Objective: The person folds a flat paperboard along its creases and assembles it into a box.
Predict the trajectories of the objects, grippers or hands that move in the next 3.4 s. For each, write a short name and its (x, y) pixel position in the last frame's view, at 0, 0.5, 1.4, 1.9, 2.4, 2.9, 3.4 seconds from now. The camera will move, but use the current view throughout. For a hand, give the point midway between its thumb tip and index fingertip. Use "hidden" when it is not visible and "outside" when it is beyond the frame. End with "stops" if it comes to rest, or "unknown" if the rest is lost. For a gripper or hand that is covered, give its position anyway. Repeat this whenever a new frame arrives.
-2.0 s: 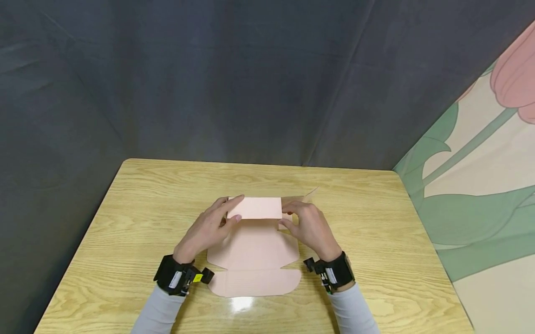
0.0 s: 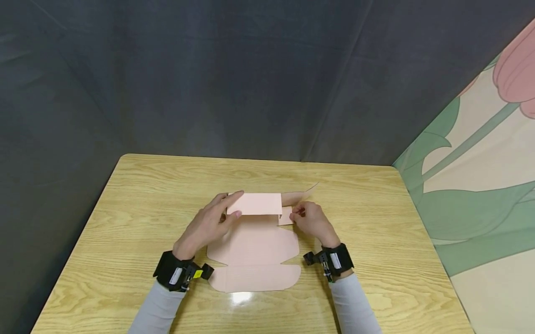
right hand: (297, 217) (295, 215) (292, 208) stops

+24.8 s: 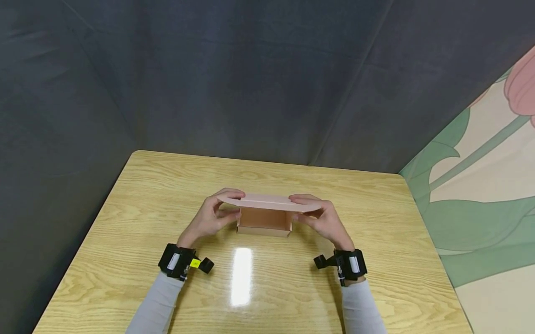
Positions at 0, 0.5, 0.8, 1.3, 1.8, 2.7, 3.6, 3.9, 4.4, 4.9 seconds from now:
left hand: (248, 207) (246, 212) (247, 219) (249, 222) (246, 218) (246, 199) (250, 207) stops
right hand: (299, 209) (299, 216) (296, 221) (295, 223) (296, 217) (296, 204) (290, 210) stops

